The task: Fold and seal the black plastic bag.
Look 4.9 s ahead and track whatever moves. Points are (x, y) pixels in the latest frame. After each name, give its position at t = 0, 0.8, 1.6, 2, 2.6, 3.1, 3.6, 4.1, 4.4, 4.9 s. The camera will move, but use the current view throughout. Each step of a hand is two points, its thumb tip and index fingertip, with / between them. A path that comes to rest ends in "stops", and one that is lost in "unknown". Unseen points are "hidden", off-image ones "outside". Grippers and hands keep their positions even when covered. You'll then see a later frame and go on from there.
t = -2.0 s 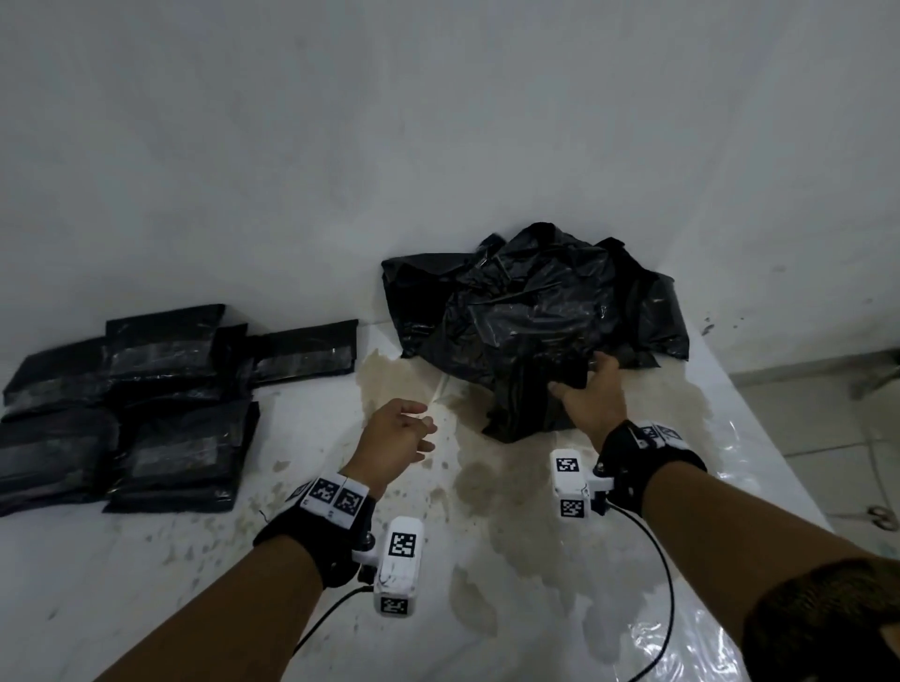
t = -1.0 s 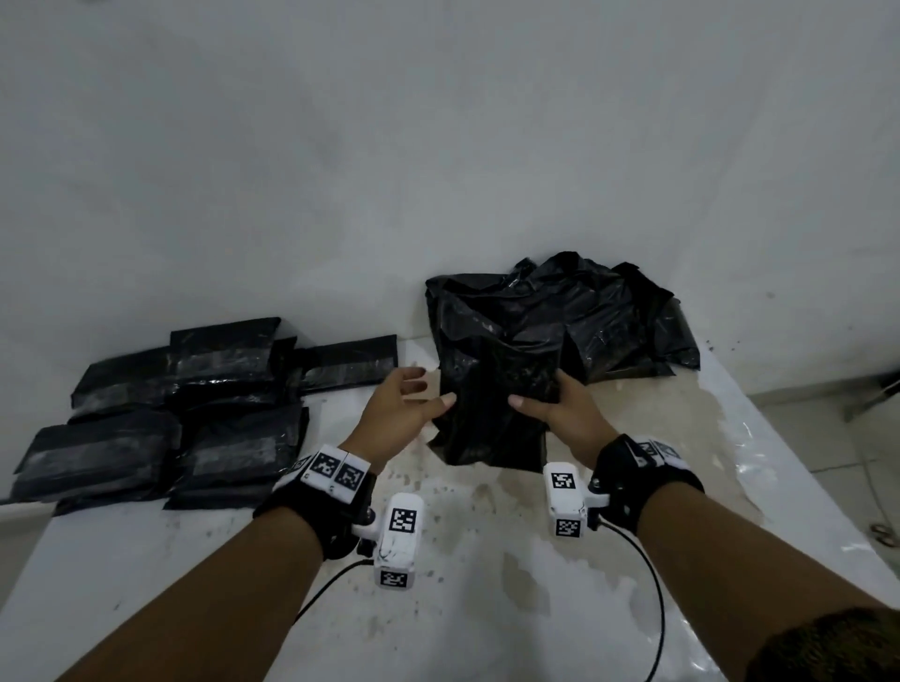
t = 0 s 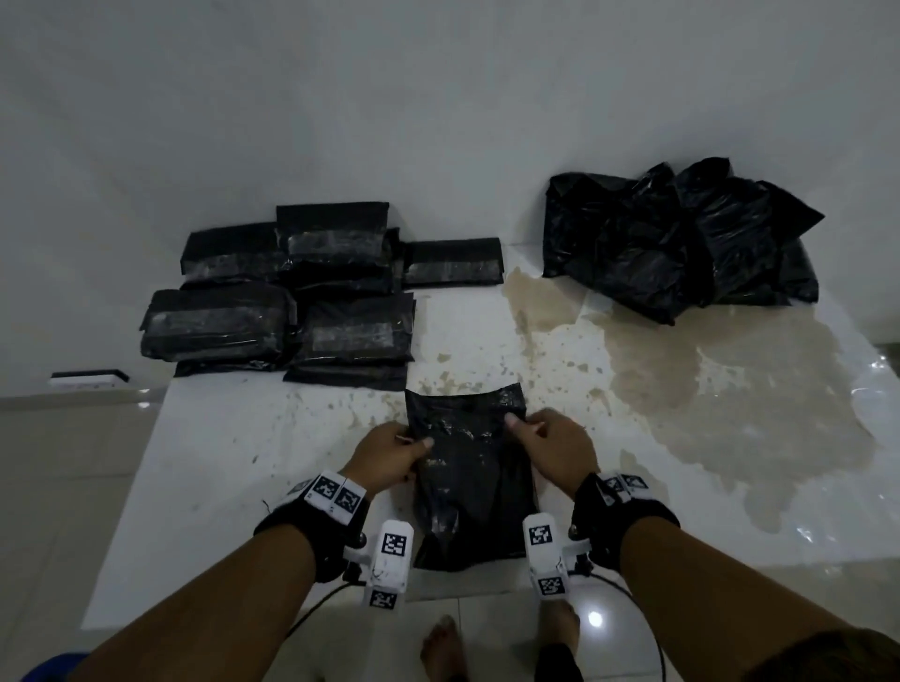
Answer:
black plastic bag: (471, 475) (472, 473) (471, 477) (468, 471) (471, 466) (472, 461) (478, 459) (471, 458) stops
left hand: (432, 433)/(430, 443) (415, 393)/(405, 412) (422, 405)/(416, 415) (428, 403)/(421, 406) (435, 486)/(418, 487) (421, 543)/(404, 545) (442, 403)/(430, 421) (436, 397)/(432, 395) (438, 398)/(436, 389) (435, 393)/(439, 381)
right hand: (507, 417)/(524, 426) (513, 386)/(513, 385) (503, 405)/(522, 419) (493, 400)/(506, 414) (515, 410)/(528, 414) (523, 404)/(542, 414) (519, 407)/(543, 412) (520, 392)/(534, 407) (512, 387)/(522, 402) (522, 392)/(521, 393)

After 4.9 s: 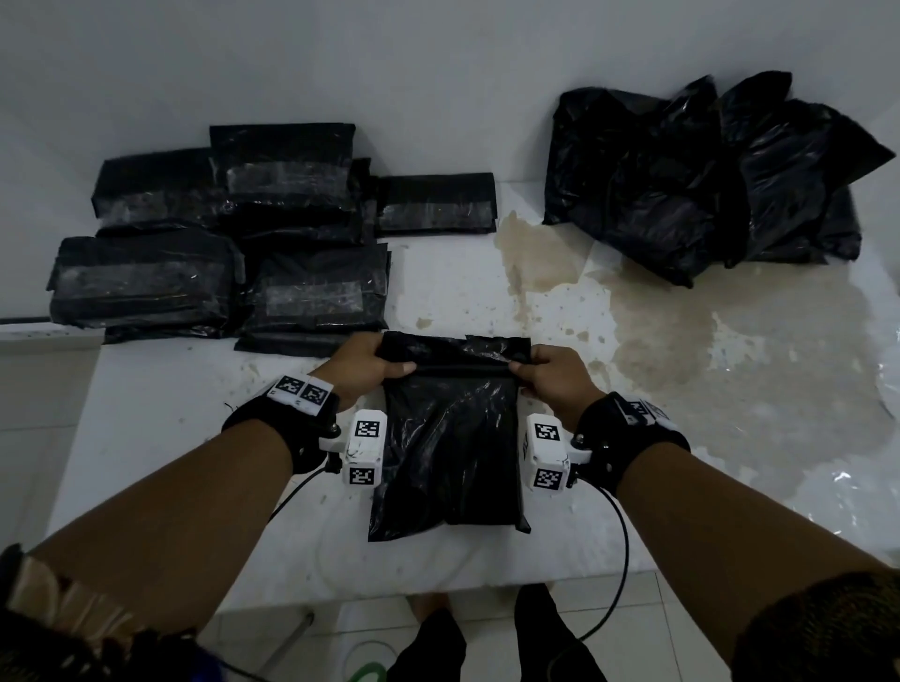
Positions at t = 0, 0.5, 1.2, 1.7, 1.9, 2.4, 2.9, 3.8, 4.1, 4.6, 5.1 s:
black plastic bag: (451, 436) (455, 432) (455, 451) (450, 452) (444, 466) (437, 470) (434, 474) (455, 481) (455, 481) (454, 480) (438, 475)
left hand: (412, 368)/(418, 353) (390, 363)/(404, 355) (415, 350)/(408, 383) (412, 385)/(400, 361) (402, 389)/(401, 387) (405, 412)/(396, 382) (402, 396)/(394, 389) (480, 412)/(479, 410) (480, 414)/(479, 411) (481, 412)/(479, 409) (393, 397)/(391, 387)
right hand: (513, 368)/(513, 370) (533, 364)/(529, 358) (545, 378)/(527, 388) (511, 395)/(521, 378) (502, 407)/(503, 396) (482, 416)/(499, 410) (481, 417)/(503, 405) (521, 403)/(515, 431) (543, 405)/(528, 411) (522, 393)/(528, 399) (493, 416)/(506, 415)

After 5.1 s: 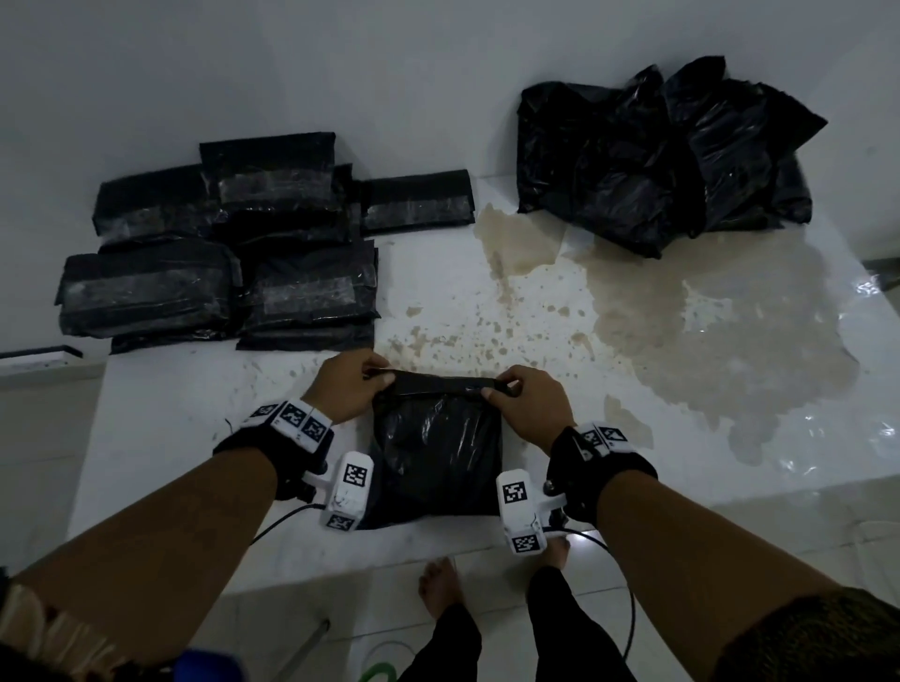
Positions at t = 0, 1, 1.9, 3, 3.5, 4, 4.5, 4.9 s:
black plastic bag: (437, 447) (438, 447) (457, 444) (472, 454) (467, 449) stops
strip of clear tape: hidden hidden hidden hidden hidden (794, 441) (789, 438) (816, 426)
left hand: (390, 378)/(387, 370) (409, 369)/(403, 345) (506, 404)/(476, 395) (510, 411)/(492, 419) (510, 406)/(482, 405) (507, 405)/(479, 402) (506, 405)/(476, 398) (505, 403)/(475, 395)
right hand: (484, 387)/(497, 386) (484, 387)/(501, 382) (660, 390)/(668, 393) (793, 443)/(786, 428) (802, 434)/(790, 403) (804, 410)/(800, 409) (809, 407)/(785, 405) (828, 395)/(815, 404)

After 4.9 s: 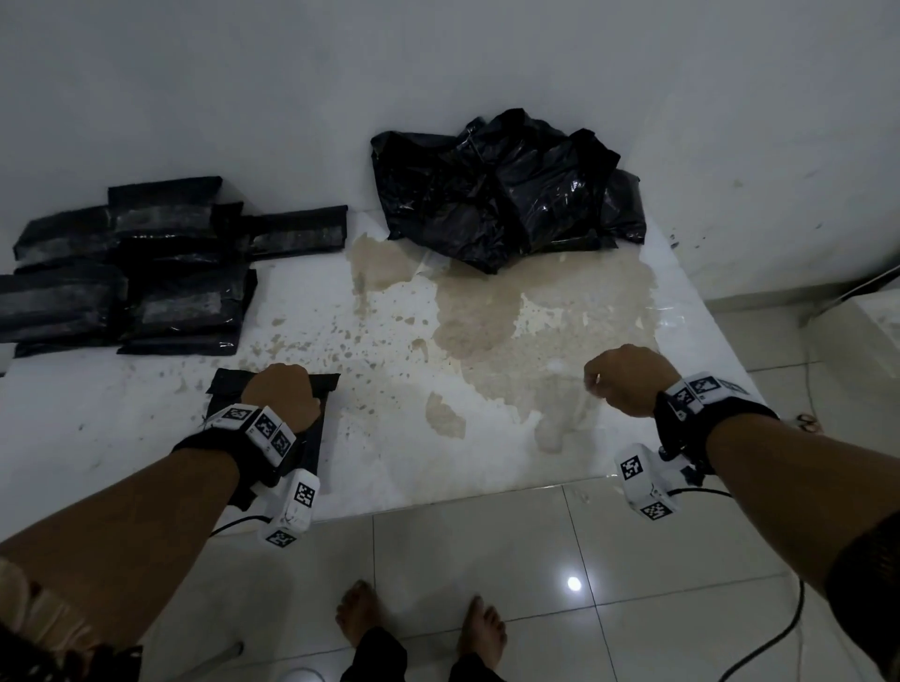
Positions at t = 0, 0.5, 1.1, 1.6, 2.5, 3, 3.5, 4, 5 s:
black plastic bag: (276, 429) (273, 433) (272, 434) (241, 432) (248, 432) (256, 430) (255, 429) (245, 426) (261, 428)
strip of clear tape: (591, 412) (586, 427) (394, 360) (270, 350) (271, 341) (273, 375) (267, 381) (257, 371) (267, 313)
left hand: (316, 392)/(294, 386) (309, 396)/(289, 389) (304, 399)/(290, 397) (208, 320)/(265, 371) (259, 370)/(264, 377) (243, 374)/(240, 386) (232, 384)/(245, 393) (223, 366)/(223, 386) (268, 387)/(282, 377)
right hand: (597, 383)/(590, 393) (599, 398)/(592, 408) (392, 320)/(399, 330) (277, 325)/(292, 333) (288, 304)/(304, 315) (300, 360)/(318, 369) (293, 375)/(309, 381) (285, 357)/(301, 362) (273, 297)/(296, 296)

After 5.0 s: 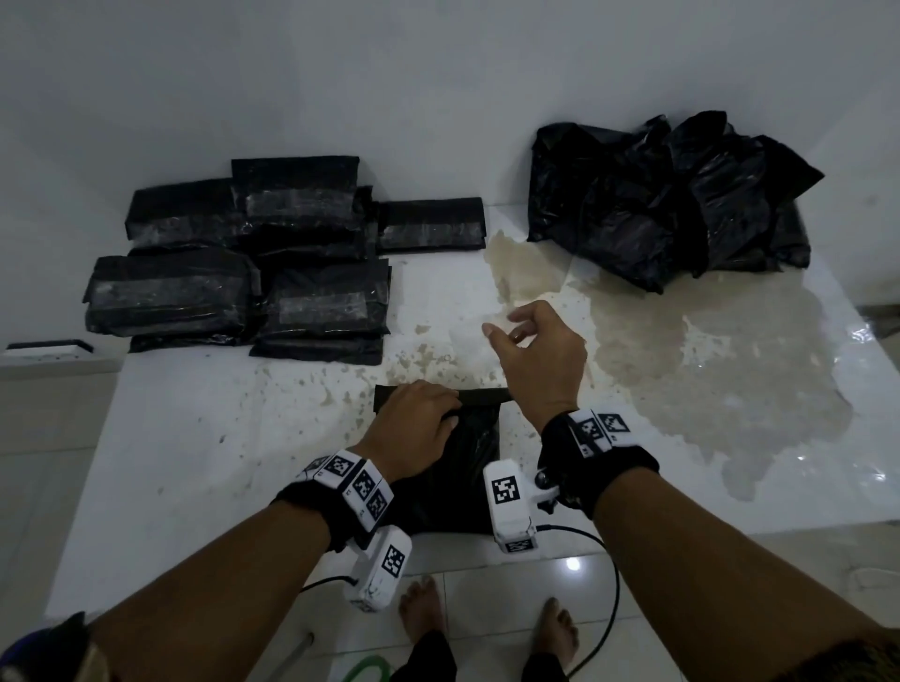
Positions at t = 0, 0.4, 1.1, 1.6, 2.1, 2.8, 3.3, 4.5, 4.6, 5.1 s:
strip of clear tape: (477, 339) (473, 371) (450, 378) (447, 406) stops
left hand: (453, 415)/(460, 403) (445, 411)/(445, 397) (431, 383)/(424, 388) (408, 396)/(407, 410) (404, 400)/(406, 409) (408, 400)/(406, 410) (409, 396)/(401, 408) (417, 413)/(393, 395) (417, 408)/(399, 397) (398, 382)/(384, 368)
right hand: (489, 323)/(511, 322) (480, 343)/(510, 343) (463, 360)/(502, 365) (468, 388)/(500, 399) (463, 395)/(499, 404) (463, 395)/(535, 389) (457, 402)/(513, 369) (449, 417)/(491, 386) (448, 417)/(498, 381) (495, 390)/(504, 405)

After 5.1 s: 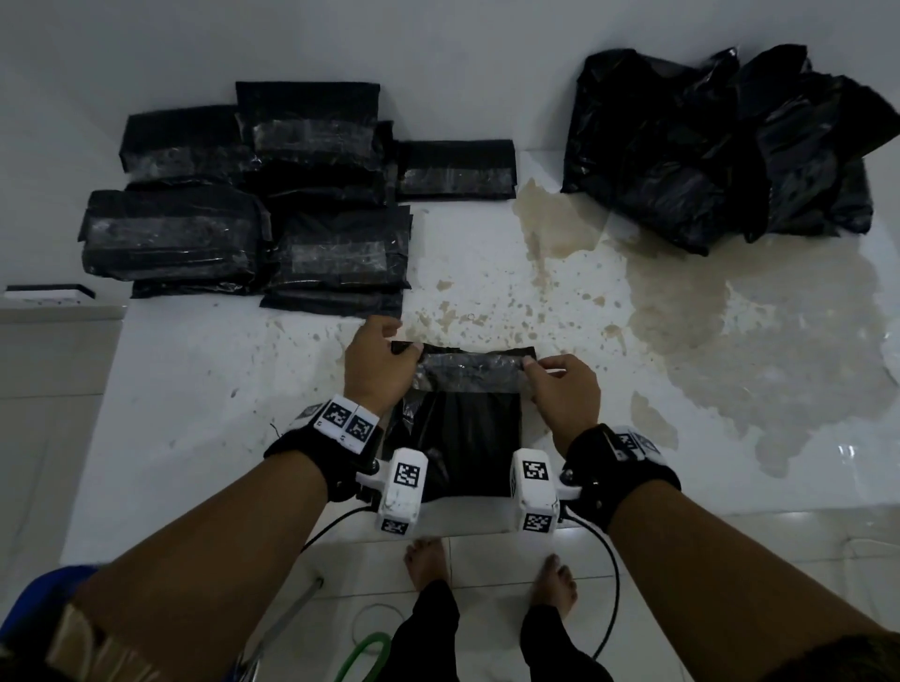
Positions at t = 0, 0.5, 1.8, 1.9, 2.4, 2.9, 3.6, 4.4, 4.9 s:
black plastic bag: (458, 422) (461, 427) (452, 428) (449, 428) (450, 422) (488, 358) (512, 325) (451, 246) (456, 244)
strip of clear tape: (468, 373) (486, 377) (464, 374) (462, 374) (463, 370) (483, 323) (520, 284) (454, 202) (459, 204)
left hand: (420, 340)/(405, 325) (495, 378)/(491, 372) (409, 346)/(386, 349) (416, 357)/(393, 379) (441, 337)/(413, 319) (465, 306)/(458, 293) (475, 268)/(434, 245) (381, 251)/(369, 251) (392, 239)/(383, 238)
right hand: (524, 354)/(532, 370) (519, 364)/(524, 388) (469, 402)/(516, 419) (466, 404)/(511, 425) (454, 404)/(470, 397) (504, 351)/(500, 317) (536, 312)/(530, 301) (473, 220)/(478, 245) (485, 223)/(502, 253)

